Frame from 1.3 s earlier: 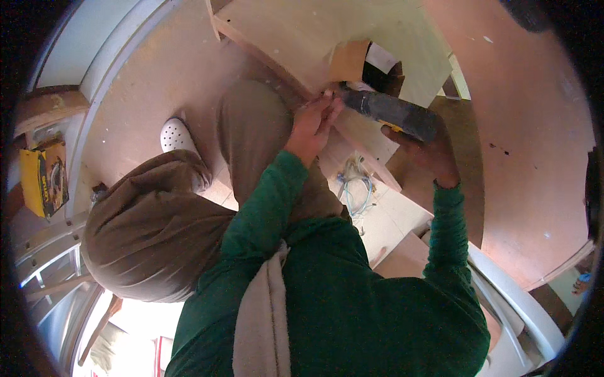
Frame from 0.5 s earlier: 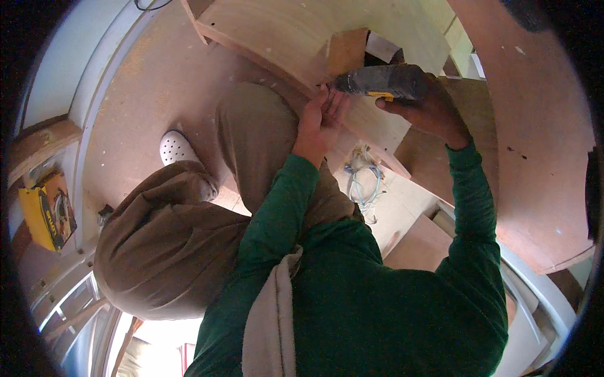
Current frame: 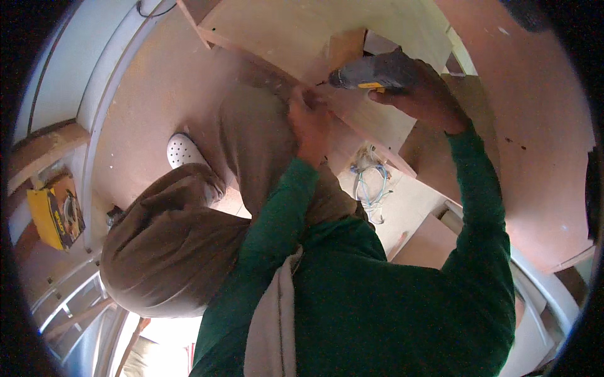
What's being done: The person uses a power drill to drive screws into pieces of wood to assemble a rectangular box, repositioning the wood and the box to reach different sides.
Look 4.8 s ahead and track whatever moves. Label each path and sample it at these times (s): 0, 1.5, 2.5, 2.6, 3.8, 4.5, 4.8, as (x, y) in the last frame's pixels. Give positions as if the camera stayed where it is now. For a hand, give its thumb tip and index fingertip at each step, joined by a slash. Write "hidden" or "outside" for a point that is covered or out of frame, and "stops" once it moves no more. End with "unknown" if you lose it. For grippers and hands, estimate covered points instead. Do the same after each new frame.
gray and yellow cordless drill: (377, 74) (364, 68) (365, 80) (364, 80) (355, 81) (352, 87) (368, 91)
left hand: (321, 95)/(317, 85) (308, 84)/(316, 82) (306, 86)/(310, 76) (307, 85)/(310, 76) (307, 85)/(314, 72) (303, 79)/(307, 65) (314, 71)/(321, 62)
right hand: (376, 97)/(379, 70) (367, 90)/(366, 71) (375, 97)/(370, 73) (375, 98)/(370, 72) (375, 96)/(358, 70) (366, 81)/(345, 63) (384, 86)/(367, 71)

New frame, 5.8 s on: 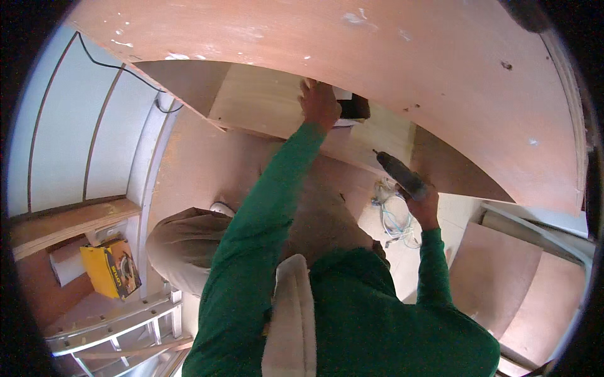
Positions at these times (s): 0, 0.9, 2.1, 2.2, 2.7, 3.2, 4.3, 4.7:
gray and yellow cordless drill: (402, 175) (372, 151) (369, 166) (369, 166) hidden hidden hidden hidden
small cardboard box of screws: (349, 107) (318, 112) hidden hidden hidden hidden hidden hidden
large plywood box with shelf: (354, 75) (354, 75) (354, 75) (354, 75) (387, 4) (380, 34) (389, 30) (373, 33)
left hand: (330, 102)/(324, 81) (294, 119)/(291, 109) (45, 119)/(58, 111) unknown
right hand: (397, 185)/(406, 178) (361, 167)/(377, 156) (382, 230)/(389, 221) (399, 258)/(398, 251) (563, 217)/(566, 214) (541, 128)/(543, 119) (549, 109)/(539, 102) (546, 145)/(539, 139)

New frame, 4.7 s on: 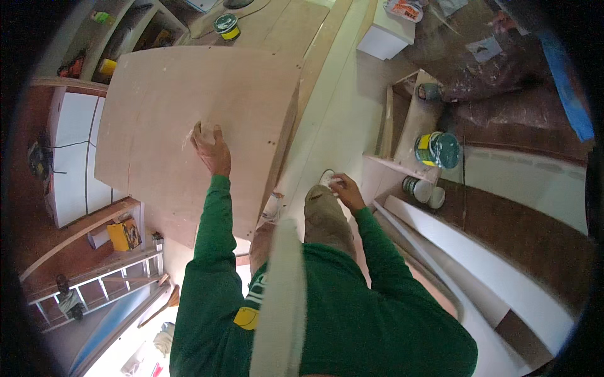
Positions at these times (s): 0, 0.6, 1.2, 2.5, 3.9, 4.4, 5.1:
gray and yellow cordless drill: hidden hidden hidden hidden hidden (219, 181) (225, 155)
small cardboard box of screws: hidden hidden hidden hidden (202, 156) (193, 133) (193, 133)
left hand: (217, 129)/(201, 122) (226, 127)/(206, 125) (218, 119)/(205, 123) (238, 69)/(238, 73) (207, 156)/(205, 158) (215, 161)/(216, 169) (218, 133)/(219, 136)
right hand: (331, 183)/(331, 176) (365, 102)/(363, 101) (347, 17)/(345, 18) (220, 37)/(220, 38) (195, 73)/(191, 75) (198, 71)/(193, 74) (203, 73)/(198, 78)

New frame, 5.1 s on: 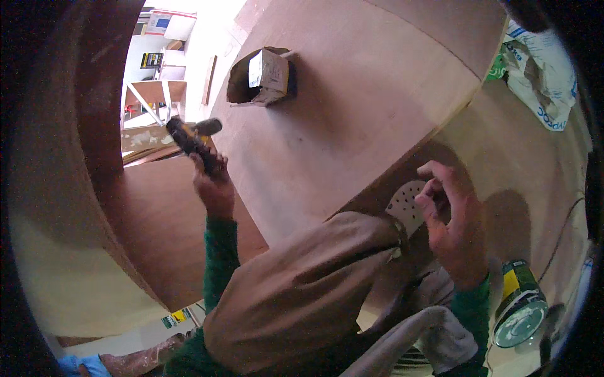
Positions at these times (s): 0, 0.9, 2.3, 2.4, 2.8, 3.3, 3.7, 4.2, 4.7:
gray and yellow cordless drill: (194, 143) (452, 224) (563, 186) (562, 181) (568, 150) (482, 21) (469, 19) (471, 20) (472, 24)
small black screw: hidden hidden (444, 107) (450, 107) (451, 101) (463, 81) (460, 86) (460, 89) (454, 89)
left hand: (195, 157)/(208, 149) (234, 87)/(233, 85) (447, 113)/(451, 107) (450, 112)/(454, 105) (452, 108)/(458, 105) (455, 83)/(464, 79) (451, 84)/(456, 82) (452, 86)/(457, 81) (449, 88)/(451, 84)
right hand: (423, 197)/(427, 168) (448, 249)/(444, 230) (539, 225)/(548, 194) (541, 215)/(549, 185) (550, 190)/(560, 147) (519, 109)/(508, 59) (517, 102)/(502, 52) stops

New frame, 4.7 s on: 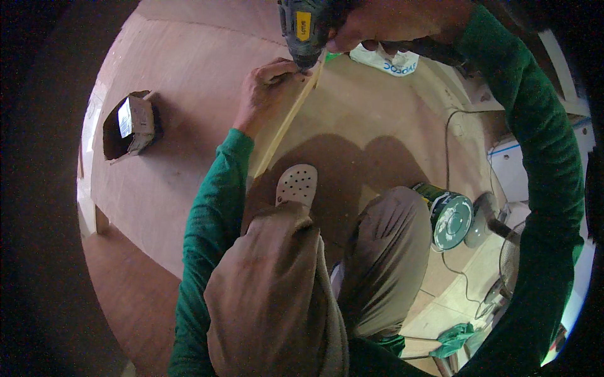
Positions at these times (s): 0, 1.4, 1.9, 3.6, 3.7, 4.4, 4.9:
gray and yellow cordless drill: (310, 24) (299, 26) (307, 25) (379, 132) (379, 132) (374, 132) (347, 25)
large plywood box with shelf: (170, 170) (170, 170) (170, 170) (193, 123) (192, 123) (182, 156) (188, 206)
small black screw: (304, 77) (319, 70) hidden (308, 77) stops
left hand: (299, 78)/(300, 75) (302, 96)/(291, 69) (302, 95)/(292, 71) (163, 264)/(171, 252) (163, 263)/(171, 252) (165, 263)/(174, 253) (176, 267)/(186, 259)
right hand: (352, 66)/(336, 36) (325, 75)/(308, 46) (328, 74)/(309, 45) (325, 79)/(329, 55) (325, 78)/(329, 54) (386, 152)/(386, 129) (363, 63)/(372, 56)

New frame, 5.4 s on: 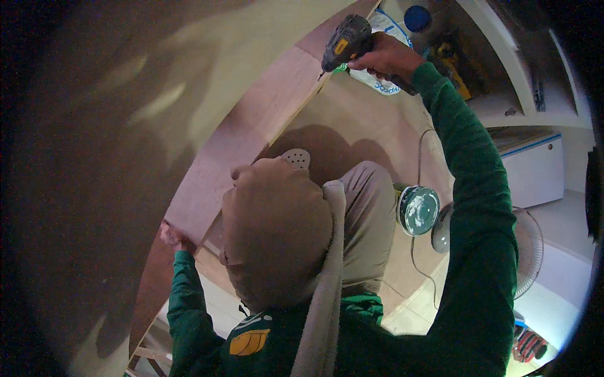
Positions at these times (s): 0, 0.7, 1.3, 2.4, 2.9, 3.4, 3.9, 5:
gray and yellow cordless drill: (347, 42) (339, 41) (339, 41) (339, 44) (338, 50) (345, 51) (359, 88) (373, 114)
left hand: (166, 231)/(175, 229) (167, 227)/(176, 226) (165, 225)/(174, 226) (165, 223)/(174, 224) (163, 220)/(172, 221) (163, 201)/(166, 207) (175, 108)/(171, 106) (163, 65)/(164, 62)
right hand: (354, 65)/(356, 59) (352, 65)/(352, 58) (353, 65)/(352, 56) (358, 62)/(342, 39) (360, 63)/(343, 40) (357, 64)/(344, 40) (349, 101)/(355, 96) (361, 127)/(366, 119)

